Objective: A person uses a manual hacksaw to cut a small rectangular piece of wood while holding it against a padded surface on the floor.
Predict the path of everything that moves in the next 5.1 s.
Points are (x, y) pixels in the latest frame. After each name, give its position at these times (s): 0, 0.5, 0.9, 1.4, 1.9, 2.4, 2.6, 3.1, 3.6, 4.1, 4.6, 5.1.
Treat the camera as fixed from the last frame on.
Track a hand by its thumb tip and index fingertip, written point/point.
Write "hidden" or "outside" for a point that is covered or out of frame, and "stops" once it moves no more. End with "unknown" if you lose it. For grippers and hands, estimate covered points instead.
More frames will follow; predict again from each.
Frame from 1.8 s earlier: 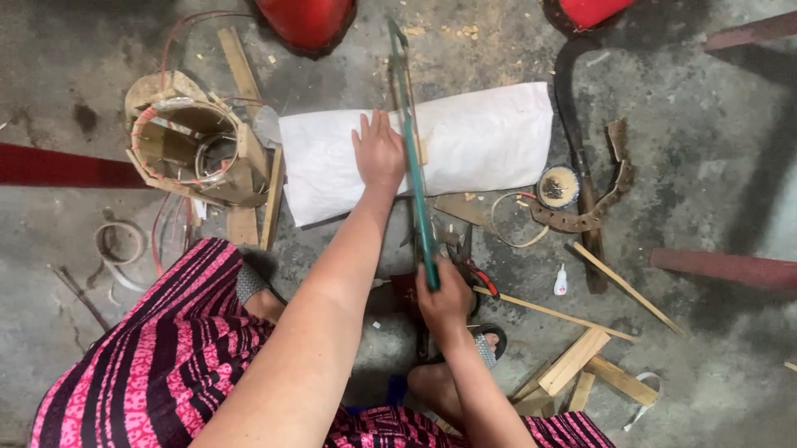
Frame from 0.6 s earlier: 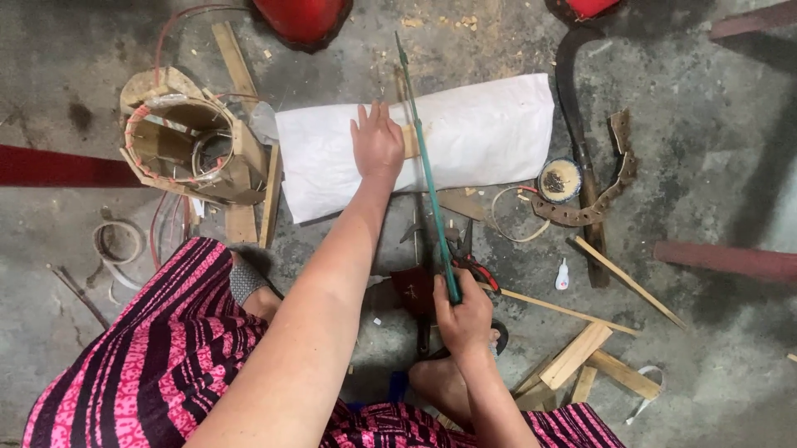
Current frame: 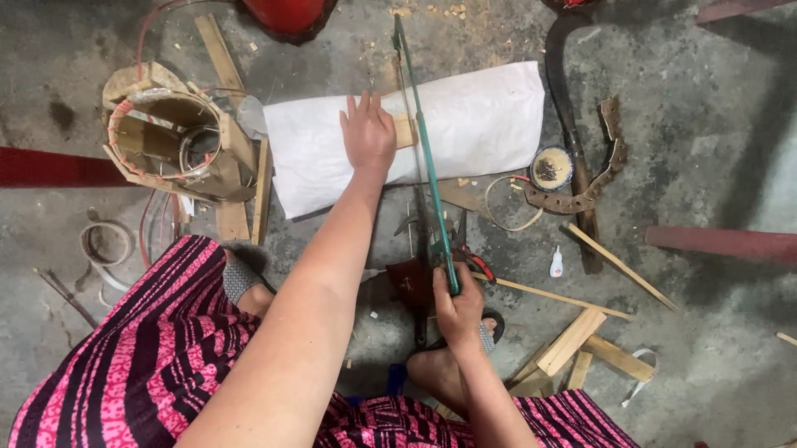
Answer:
green hacksaw: (425, 152) (432, 157) (458, 153) (445, 157) (439, 162) (436, 134) (439, 158) (437, 168) (459, 184) (412, 238) (443, 262) (465, 262)
small rectangular wood piece: (402, 131) (398, 131) (401, 128) (410, 143) (409, 140) (414, 139) (413, 139) (409, 139) (410, 138) (372, 161) (379, 140) (402, 145)
left hand: (380, 110)/(376, 97) (399, 140)/(393, 116) (390, 135)/(396, 113) (392, 152)/(393, 147) (391, 148)/(393, 141) (388, 146)/(392, 141) (389, 145)/(392, 138) (387, 147)/(390, 140) (387, 156)/(399, 131) (357, 179)/(364, 153) (358, 140)/(338, 104) (384, 128)/(361, 107)
right hand: (438, 271)/(437, 275) (445, 264)/(444, 271) (464, 277)/(455, 284) (449, 260)/(445, 265) (436, 268)/(441, 267) (430, 236)/(436, 239) (434, 266)/(436, 269) (439, 271)/(439, 277) (454, 290)/(452, 295) (423, 357)/(434, 350) (440, 404)/(444, 397) (451, 399)/(452, 392)

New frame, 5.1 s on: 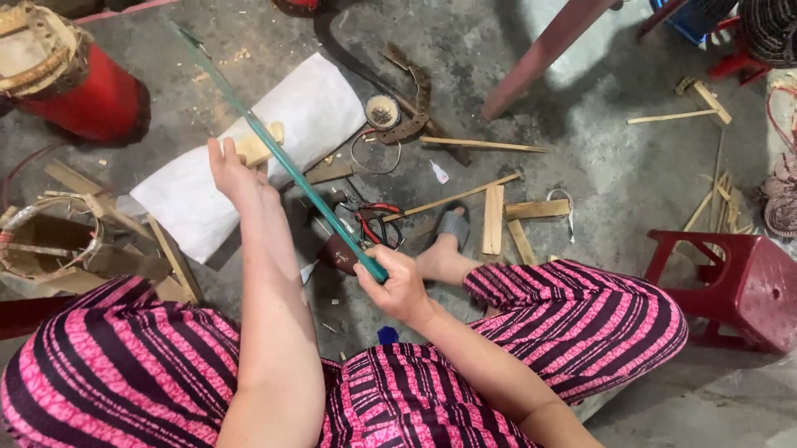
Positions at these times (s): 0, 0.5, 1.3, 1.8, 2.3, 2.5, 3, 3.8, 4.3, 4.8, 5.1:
green hacksaw: (278, 153) (290, 163) (264, 109) (232, 137) (235, 144) (233, 141) (218, 134) (240, 148) (232, 141) (219, 135) (259, 162)
small rectangular wood piece: (252, 148) (260, 154) (258, 163) (268, 163) stops
left hand: (224, 140)/(203, 140) (229, 154)/(229, 150) (237, 163)/(241, 161) (239, 159)/(235, 155) stops
right hand: (355, 267)/(357, 265) (358, 255)/(357, 261) (330, 196)/(331, 208) (297, 208)/(301, 212) (297, 214)/(304, 216) (294, 212)/(302, 214) (279, 201)/(287, 205) (305, 223)/(313, 225) (299, 211)/(304, 215) (282, 194)/(288, 196) (326, 233)/(329, 235)

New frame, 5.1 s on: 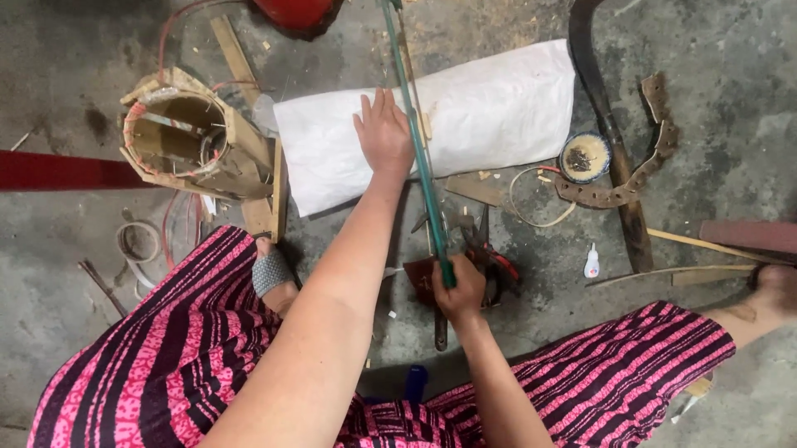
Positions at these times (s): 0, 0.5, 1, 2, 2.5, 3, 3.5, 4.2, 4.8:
green hacksaw: (416, 139) (413, 122) (402, 85) (409, 127) (412, 145) (406, 93) (398, 94) (423, 139) (400, 134)
right hand: (437, 262)/(439, 265) (430, 241)/(434, 249) (422, 181)/(423, 188) (423, 245)/(431, 243) (423, 266)/(431, 264) (420, 203)/(425, 198) (409, 204)/(416, 204) (431, 260)/(435, 255) (413, 267)/(427, 255)

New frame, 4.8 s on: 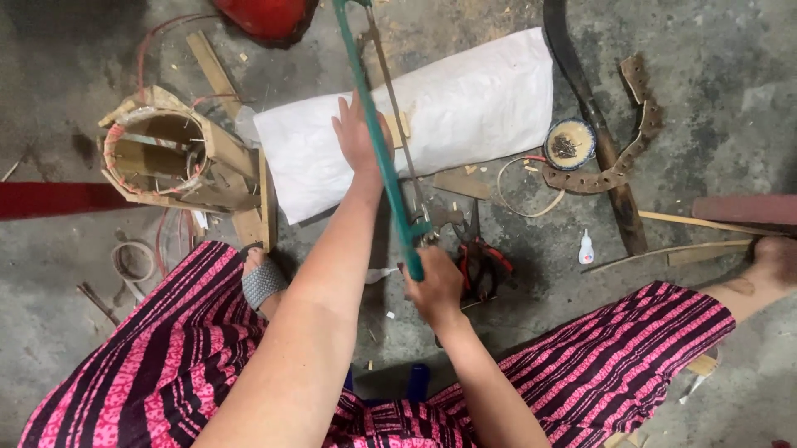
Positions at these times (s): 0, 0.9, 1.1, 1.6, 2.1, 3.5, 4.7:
green hacksaw: (376, 134) (391, 163) (384, 129) (377, 115) (392, 168) (393, 168) (381, 133)
right hand: (401, 266)/(413, 253) (409, 292)/(417, 286) (408, 252)/(416, 251) (393, 225)/(401, 225) (417, 303)/(421, 296) (421, 300)/(426, 293) (400, 253)/(406, 253)

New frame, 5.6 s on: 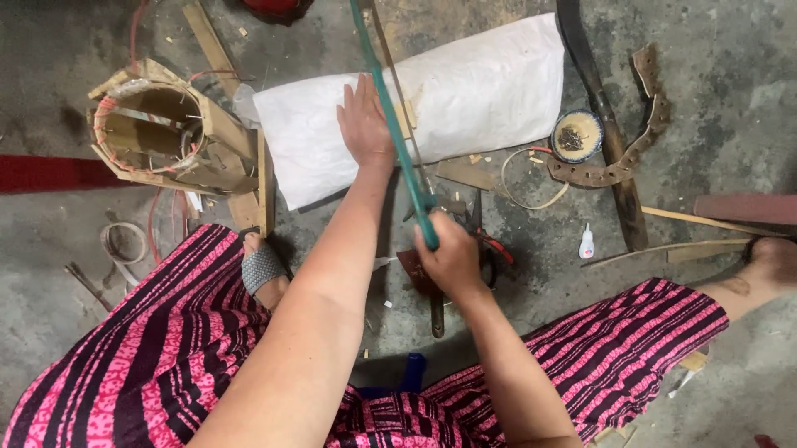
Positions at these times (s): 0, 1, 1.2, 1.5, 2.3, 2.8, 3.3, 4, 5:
green hacksaw: (389, 109) (385, 110) (381, 103) (393, 106) (406, 92) (410, 94) (416, 93) (420, 106) (448, 115)
left hand: (378, 98)/(370, 76) (387, 98)/(372, 72) (386, 104)/(374, 74) (381, 96)/(372, 74) (385, 93)/(373, 71) (388, 92)/(377, 69) (390, 92)/(376, 65) (386, 90)/(375, 65) (386, 82)/(377, 62)
right hand: (420, 231)/(425, 234) (399, 238)/(405, 236) (386, 226)/(391, 226) (404, 222)/(411, 215) (417, 198)/(422, 193) (423, 203)/(425, 198) (426, 202)/(426, 197) (427, 212)/(425, 207) (455, 200)/(446, 199)

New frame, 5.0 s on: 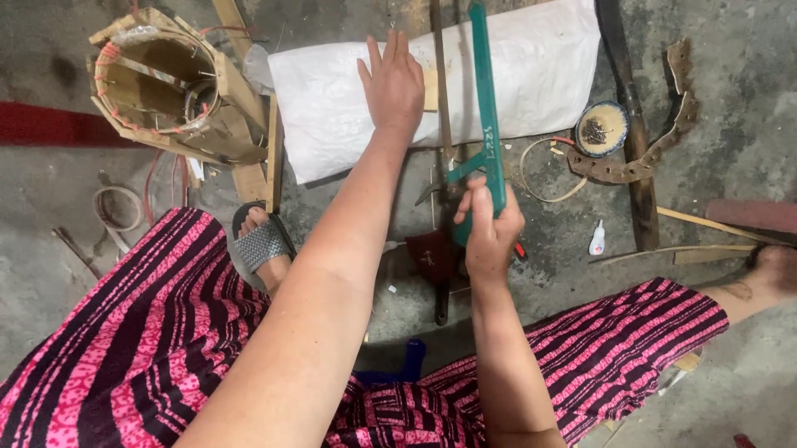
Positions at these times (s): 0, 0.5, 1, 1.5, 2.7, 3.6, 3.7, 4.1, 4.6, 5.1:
green hacksaw: (483, 100) (566, 100) (455, 112) (427, 109) (418, 60) (415, 105) (415, 119) (414, 83) (415, 67) (411, 65)
left hand: (409, 59)/(401, 36) (405, 57)/(395, 35) (407, 54)/(392, 27) (407, 51)/(392, 15) stops
right hand: (480, 191)/(470, 189) (531, 210)/(529, 203) (444, 225)/(445, 219) (427, 227)/(435, 218) (420, 169)/(424, 167) (423, 234)/(428, 224) (420, 251)/(427, 245) (417, 209)/(420, 205) (414, 180)/(418, 179) (411, 179)/(415, 178)

